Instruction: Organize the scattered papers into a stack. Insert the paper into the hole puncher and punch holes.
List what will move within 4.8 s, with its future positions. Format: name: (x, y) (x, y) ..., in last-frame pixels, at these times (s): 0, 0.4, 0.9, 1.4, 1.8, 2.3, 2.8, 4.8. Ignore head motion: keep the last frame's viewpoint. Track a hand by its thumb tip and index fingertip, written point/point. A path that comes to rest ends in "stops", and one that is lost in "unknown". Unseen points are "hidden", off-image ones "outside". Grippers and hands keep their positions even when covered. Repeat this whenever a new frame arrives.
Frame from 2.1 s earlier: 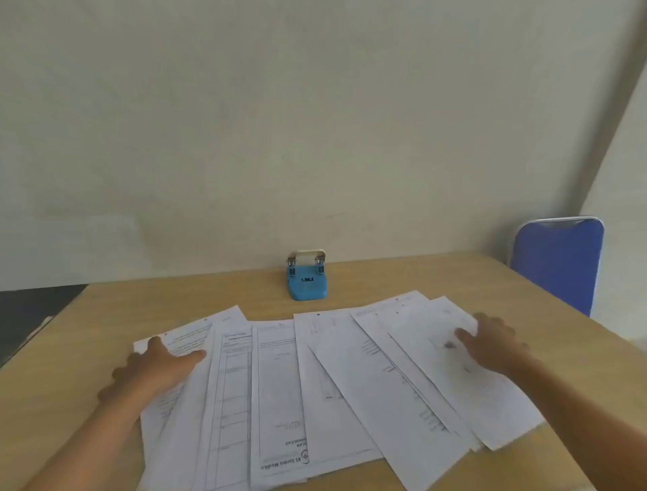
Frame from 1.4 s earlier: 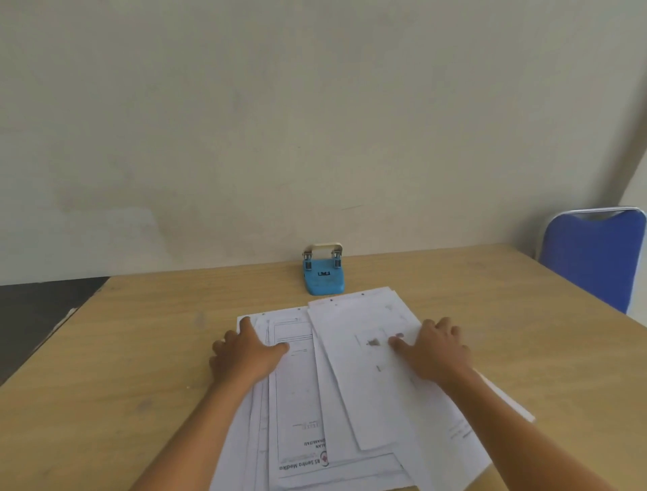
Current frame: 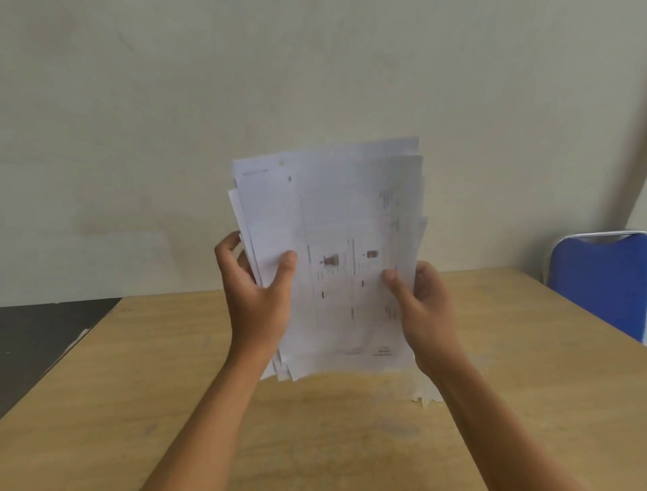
stack of white printed papers: (330, 261) (336, 306) (337, 312) (338, 320) (336, 322) (335, 314) (336, 315) (294, 387)
left hand: (287, 253)/(248, 234) (285, 280)/(275, 271) (282, 262)/(277, 250) (290, 283)/(287, 281) (290, 276)/(263, 241) (283, 284)/(278, 275) (287, 308)/(287, 304) (236, 385)/(228, 390)
right hand: (389, 271)/(393, 274) (380, 294)/(381, 283) (387, 274)/(389, 269) (385, 294)/(385, 285) (382, 291)/(383, 278) (382, 295)/(384, 283) (378, 308)/(381, 293) (356, 279)/(336, 279)

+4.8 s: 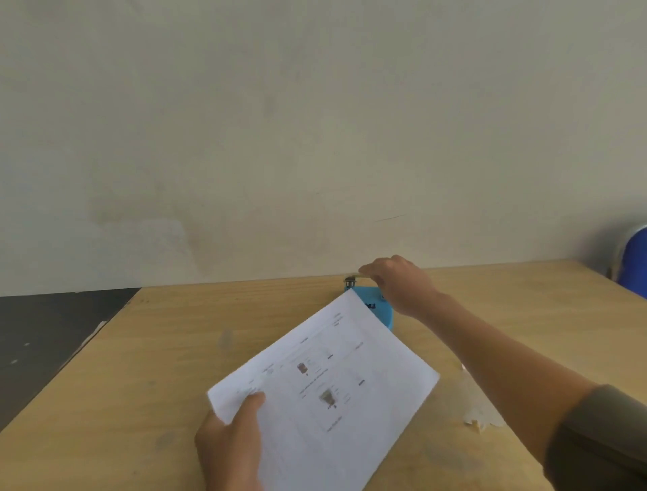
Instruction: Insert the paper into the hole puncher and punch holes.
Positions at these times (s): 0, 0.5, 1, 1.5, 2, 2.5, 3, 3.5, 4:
stack of white printed papers: (323, 400) (342, 403) (359, 407) (374, 410) (370, 402) (376, 405) stops

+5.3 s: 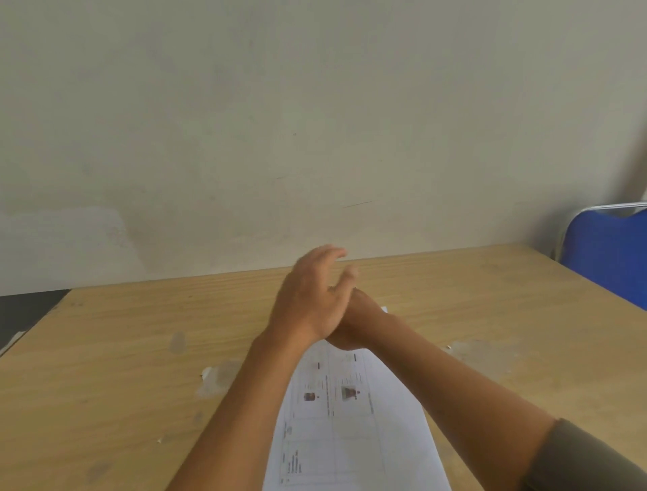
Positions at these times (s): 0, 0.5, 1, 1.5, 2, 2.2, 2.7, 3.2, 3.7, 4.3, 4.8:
stack of white printed papers: (346, 400) (346, 400) (346, 400) (346, 400) (344, 389) (344, 389) (345, 386) (344, 388) (345, 391) (345, 403) (354, 418)
blue hole puncher: hidden hidden (332, 294) (332, 296) (327, 298) (319, 301) (329, 299) (337, 313) stops
left hand: (351, 265)/(347, 251) (371, 298)/(375, 317) (369, 306)/(379, 311) (311, 307)/(320, 296) (286, 360)/(281, 347) (279, 360)/(273, 345) (281, 350)/(271, 336) (286, 335)/(278, 328) (288, 336)/(292, 339) (289, 341)/(289, 345) (288, 357)/(279, 349)
right hand: (319, 311)/(320, 300) (352, 326)/(367, 319) unknown

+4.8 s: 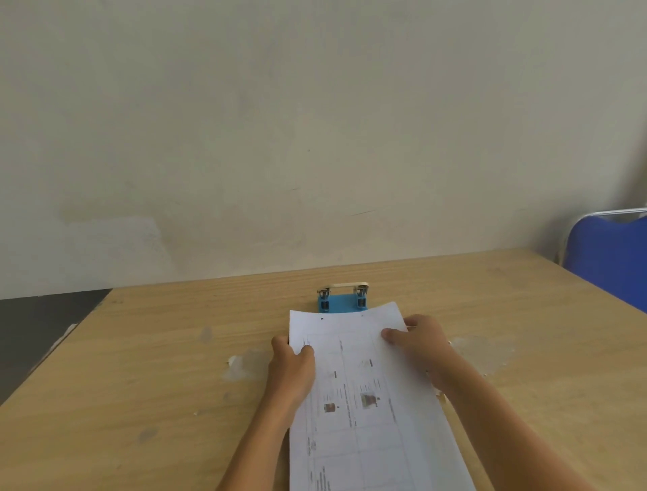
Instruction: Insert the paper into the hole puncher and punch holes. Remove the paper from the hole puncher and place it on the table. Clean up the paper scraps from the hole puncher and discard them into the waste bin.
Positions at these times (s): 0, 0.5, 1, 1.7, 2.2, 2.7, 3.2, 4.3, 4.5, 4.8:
stack of white printed papers: (362, 403) (352, 331) (348, 313) (215, 318) (265, 398) (244, 399) (220, 388) (209, 408) stops
blue hole puncher: (343, 301) (343, 301) (343, 301) (343, 301) (343, 301) (343, 301) (343, 301) (391, 302) (393, 317) (395, 317)
small white paper scraps: hidden hidden hidden hidden hidden hidden hidden (321, 317) (329, 316) (341, 315)
left hand: (303, 347)/(295, 340) (287, 280)/(280, 271) (281, 297)/(279, 285) (182, 297)/(169, 297) (237, 340)/(233, 333) (266, 318)/(277, 308) (229, 315)/(230, 317) (309, 308)/(312, 296) (334, 310)/(335, 300) (336, 319)/(337, 307)
right hand: (386, 331)/(397, 327) (407, 252)/(411, 256) (400, 285)/(407, 272) (270, 330)/(273, 303) (316, 389)/(325, 357) (355, 386)/(354, 403) (367, 298)/(366, 261) (416, 272)/(408, 276) (414, 286)/(408, 294) (418, 288)/(412, 292)

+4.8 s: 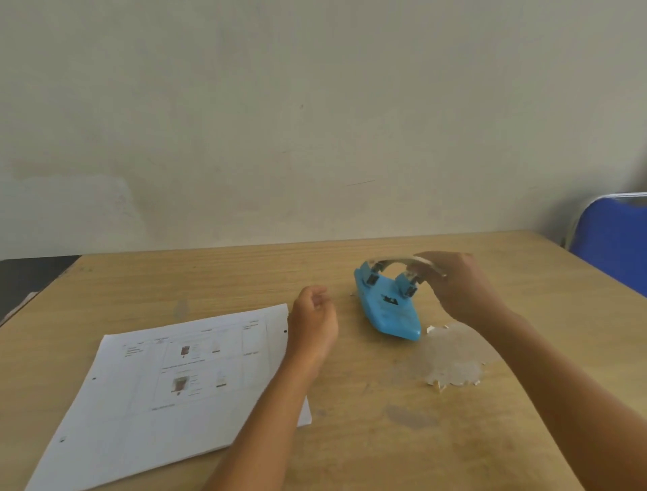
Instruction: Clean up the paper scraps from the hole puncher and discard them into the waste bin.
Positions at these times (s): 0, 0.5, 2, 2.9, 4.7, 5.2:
blue hole puncher: (389, 299) (428, 290) (420, 298) stops
small white paper scraps: (330, 294) (350, 293) (345, 294) (342, 297) outside hidden
left hand: (324, 299)/(326, 285) (342, 311)/(337, 283) (331, 293)/(337, 284) (336, 306)/(348, 296) outside unknown
right hand: (417, 267)/(410, 271) (466, 260)/(456, 257) (364, 298)/(340, 282) (363, 308)/(347, 298) outside unknown

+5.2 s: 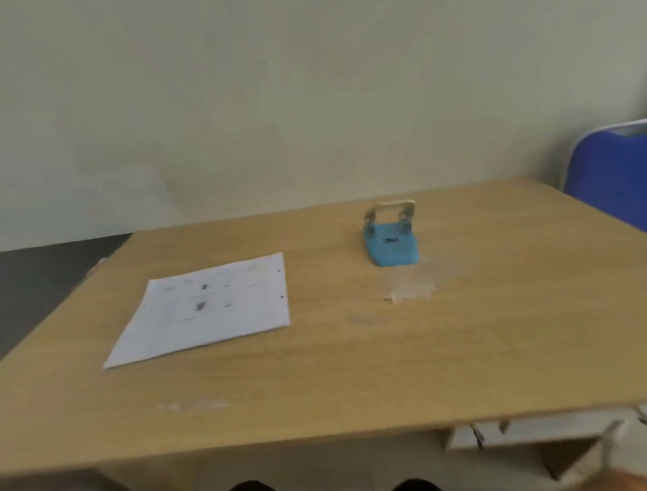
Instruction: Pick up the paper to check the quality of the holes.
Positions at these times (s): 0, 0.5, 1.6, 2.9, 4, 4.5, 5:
stack of white printed papers: (207, 306) (207, 306) (214, 310) (276, 243) (277, 221) (282, 219) (295, 280)

